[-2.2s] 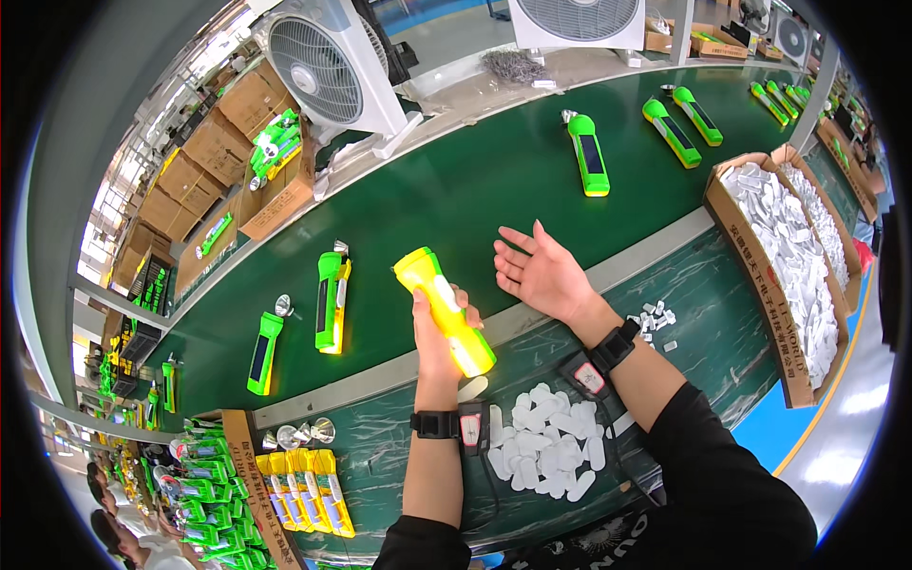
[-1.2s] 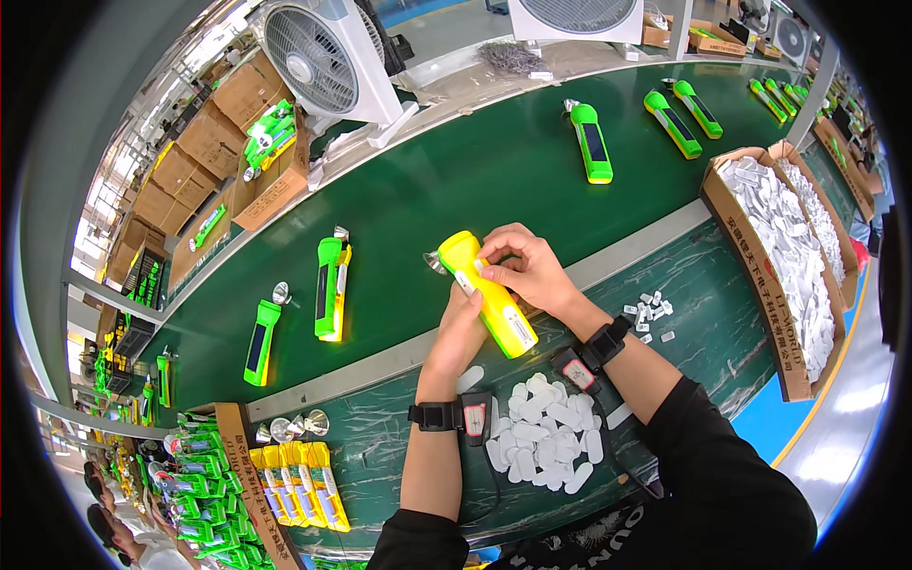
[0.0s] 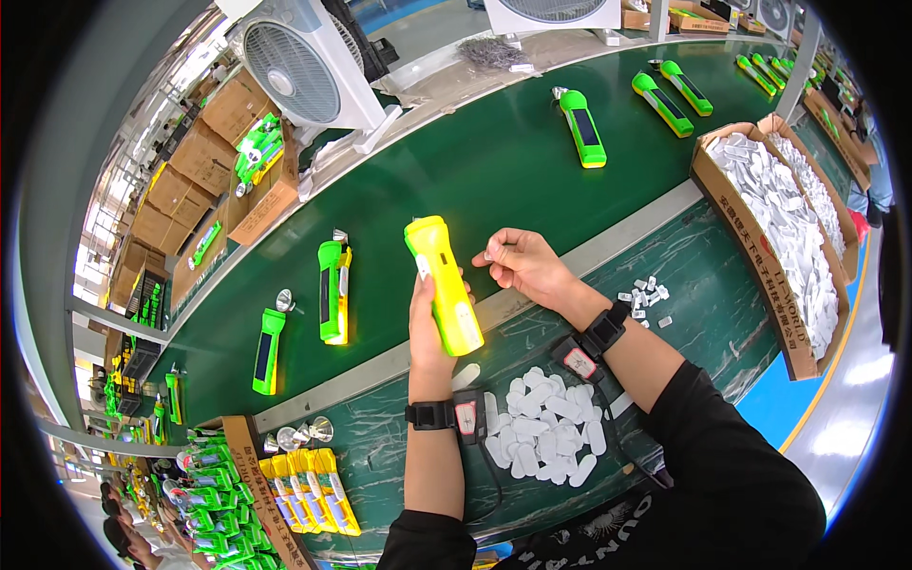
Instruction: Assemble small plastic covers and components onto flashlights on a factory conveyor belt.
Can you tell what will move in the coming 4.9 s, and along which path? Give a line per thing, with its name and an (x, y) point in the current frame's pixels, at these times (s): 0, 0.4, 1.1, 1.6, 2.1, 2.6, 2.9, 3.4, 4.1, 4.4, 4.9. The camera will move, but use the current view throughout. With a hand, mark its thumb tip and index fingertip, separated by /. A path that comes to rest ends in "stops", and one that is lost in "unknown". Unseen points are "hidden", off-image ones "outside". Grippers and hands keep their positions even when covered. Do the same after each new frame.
green and yellow flashlight: (445, 285) (438, 288) (458, 291) (453, 294) (438, 296) (435, 295) (492, 284) (499, 266) (469, 278) (463, 287) (459, 288)
small white switch button: (482, 256) (477, 257) (475, 258) (467, 268) hidden hidden hidden hidden hidden hidden hidden
left hand: (422, 274)/(448, 264) (411, 275)/(445, 267) (441, 276)/(462, 266) (435, 278)/(460, 270) (424, 283)/(445, 270) (422, 280)/(446, 257) (461, 278)/(475, 267) (456, 259)/(480, 247) (417, 270)/(450, 262) (391, 280)/(453, 259) (412, 276)/(446, 263)
right hand: (490, 241)/(489, 255) (485, 248)/(471, 250) (477, 254)/(481, 252) (467, 265)/(472, 263) (451, 268)/(456, 231) (448, 271)/(451, 243) (484, 265)/(488, 254) (527, 212)/(492, 230) (527, 205)/(489, 230) (530, 208)/(491, 234) (487, 237)/(472, 255)

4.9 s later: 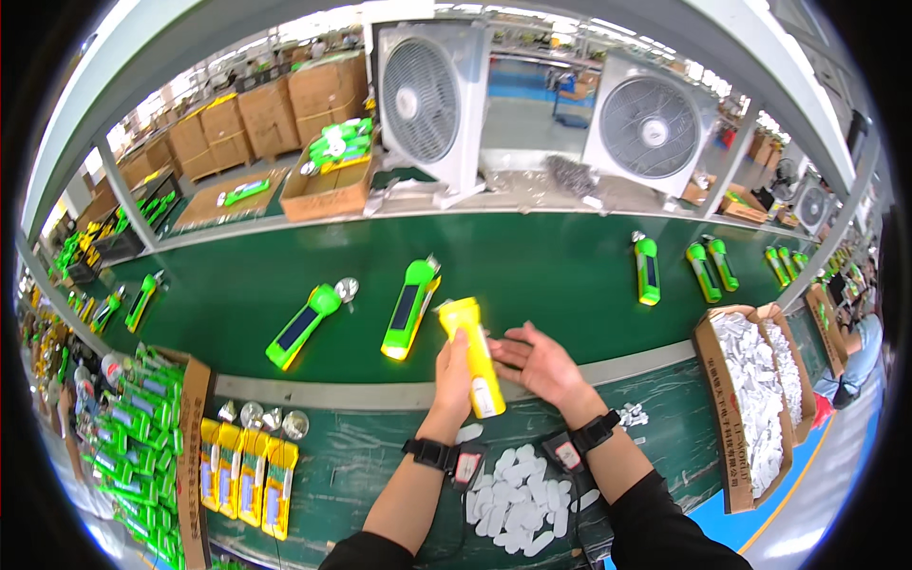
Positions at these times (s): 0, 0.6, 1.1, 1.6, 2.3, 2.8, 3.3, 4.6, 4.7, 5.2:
green and yellow flashlight: (472, 358) (527, 309) (570, 300) (593, 295) stops
handful of white plastic covers: hidden hidden hidden hidden hidden hidden hidden (785, 426) (774, 430) (750, 407)
left hand: (458, 328)/(485, 331) (451, 321)/(484, 322) (462, 334)/(483, 331) (451, 334)/(467, 325) (440, 327)/(460, 324) (441, 327)/(460, 322) (437, 328)/(458, 324) (440, 324)/(460, 320) (443, 330)/(463, 324) (459, 331)/(476, 324)
right hand: (530, 324)/(508, 334) (524, 344)/(525, 323) (577, 313)/(596, 299) (821, 400)/(801, 427) (802, 443)/(771, 452) (792, 412)/(761, 414) (783, 405)/(758, 412) (797, 414)/(785, 411) (786, 421)/(775, 417) (770, 391)/(753, 387)

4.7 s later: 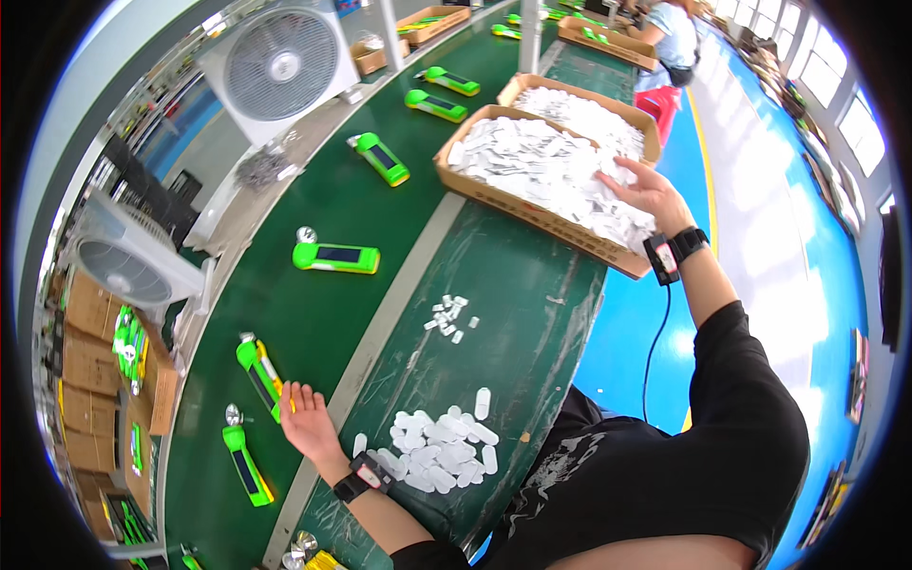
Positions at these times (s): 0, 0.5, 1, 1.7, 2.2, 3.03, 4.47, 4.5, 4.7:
handful of white plastic covers: (617, 174) (556, 194) (402, 426) hidden hidden hidden hidden hidden hidden
right hand: (621, 158)/(607, 163) (562, 167)/(541, 177) (401, 426)/(389, 418) (438, 302)/(410, 322) (592, 154)/(588, 140) (551, 179)/(564, 152) (582, 133)/(567, 127) (581, 132)/(566, 127) (584, 120)/(570, 113)

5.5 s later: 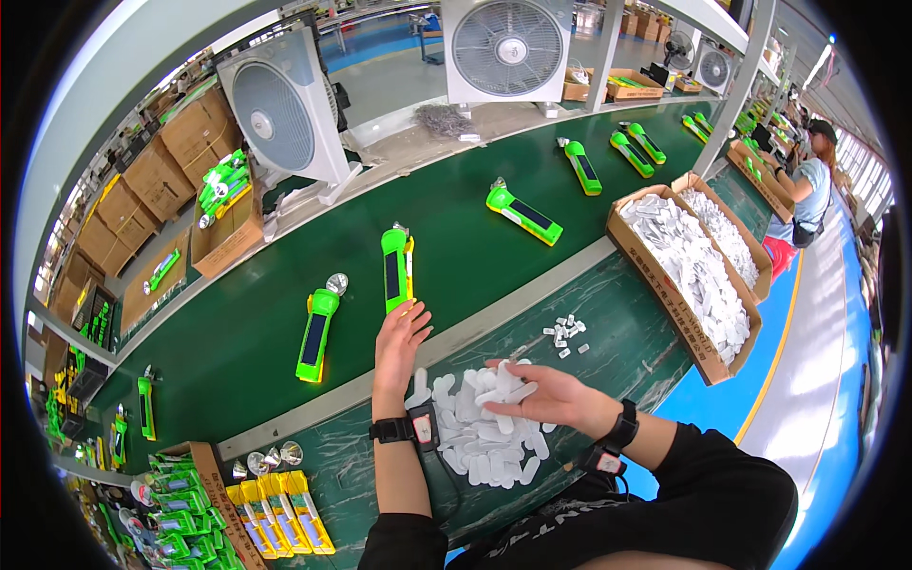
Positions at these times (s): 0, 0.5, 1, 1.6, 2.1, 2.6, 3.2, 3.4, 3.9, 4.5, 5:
green and yellow flashlight: (398, 269) (398, 269) (398, 269) (381, 302) (382, 330) (384, 330) (379, 332) (381, 333) (383, 333) (384, 332) (424, 317)
left hand: (407, 319)/(412, 302) (418, 324)/(434, 312) (366, 324)/(386, 321) (362, 319)/(374, 307) (387, 314)/(407, 298) (399, 317)/(404, 291) (396, 315)/(402, 292) (393, 314)/(405, 294) (389, 312)/(406, 293) (392, 314)/(402, 292) (378, 321)/(394, 299)
right hand: (510, 367)/(491, 364) (495, 381)/(484, 383) (414, 273)/(444, 261) (408, 303)/(425, 270) (422, 344)/(422, 302) (440, 333)/(436, 301) (443, 331)/(429, 310) (443, 334)/(429, 317) (440, 332)/(433, 309) (441, 330)/(434, 308) (428, 346)/(418, 324)

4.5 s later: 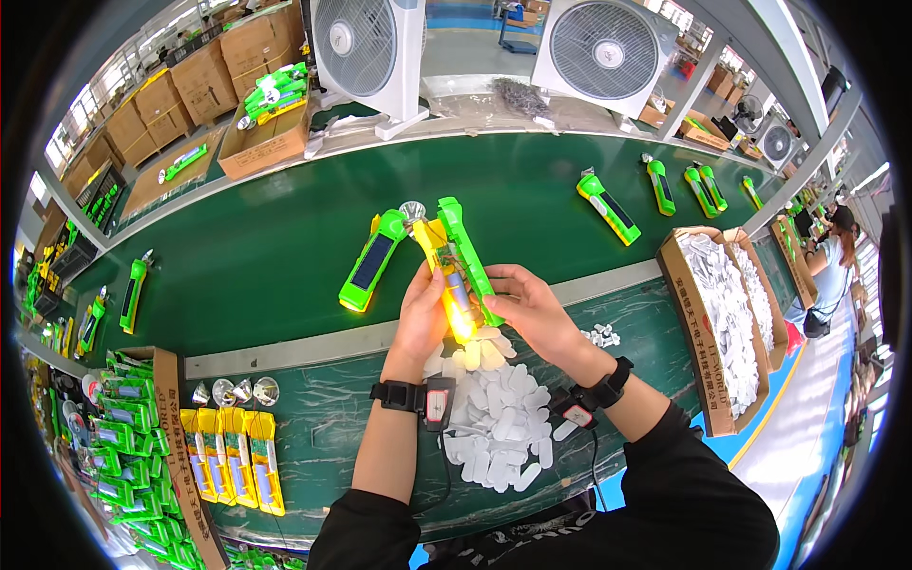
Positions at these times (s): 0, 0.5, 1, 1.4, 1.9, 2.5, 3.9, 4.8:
white oval plastic cover: hidden hidden hidden hidden hidden (509, 312) (441, 278) (437, 275)
left hand: (436, 266)/(451, 248) (417, 270)/(439, 252) (438, 280)/(441, 265) (466, 278)/(459, 261) (471, 274)/(469, 245) (442, 283)/(440, 255) (483, 291)/(460, 251) (477, 284)/(453, 253)
right hand: (489, 298)/(484, 273) (465, 313)/(459, 287) (461, 322)/(457, 298) (529, 343)/(524, 322) (499, 353)/(506, 332) (513, 304)/(502, 331) (451, 276)/(460, 273) (459, 285)/(460, 275)

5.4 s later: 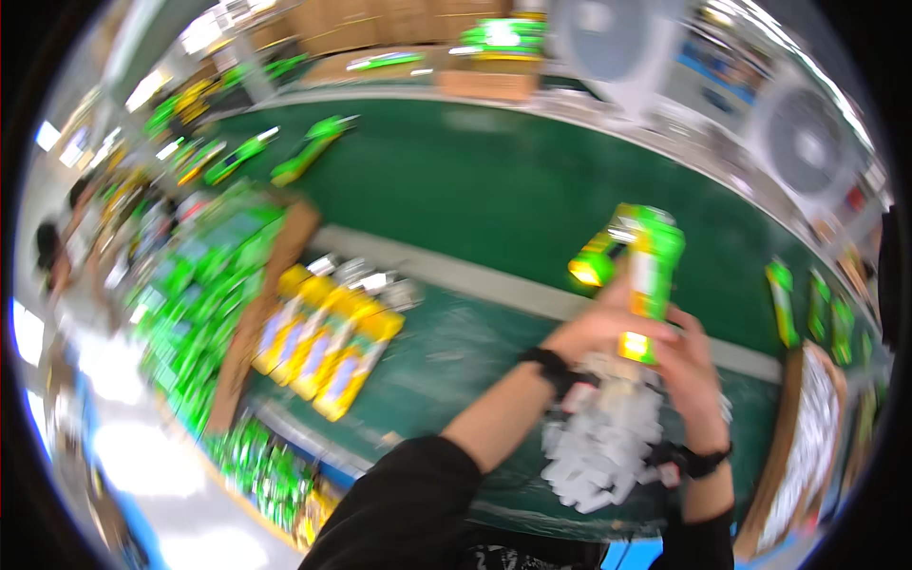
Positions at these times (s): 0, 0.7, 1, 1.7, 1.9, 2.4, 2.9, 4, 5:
green and yellow flashlight: (647, 285) (703, 296) (704, 305) (700, 305) (704, 307) (694, 301) (699, 296) (111, 240) hidden
white oval plastic cover: (641, 272) (697, 275) (700, 283) (696, 283) (699, 284) hidden hidden hidden hidden
left hand: (665, 334)/(661, 262) (676, 315)/(683, 280) (667, 307)/(669, 301) (665, 297)/(672, 294) (678, 323)/(684, 297) (670, 329)/(678, 303) (692, 327)/(684, 312) (113, 264)/(125, 261) (413, 240)/(424, 241)
right hand: (658, 340)/(663, 309) (690, 336)/(686, 319) (690, 344)/(686, 327) (686, 345)/(683, 324) (688, 344)/(687, 321) (689, 353)/(682, 322) (684, 343)/(684, 316) (714, 310)/(703, 297) (690, 316)/(683, 306)

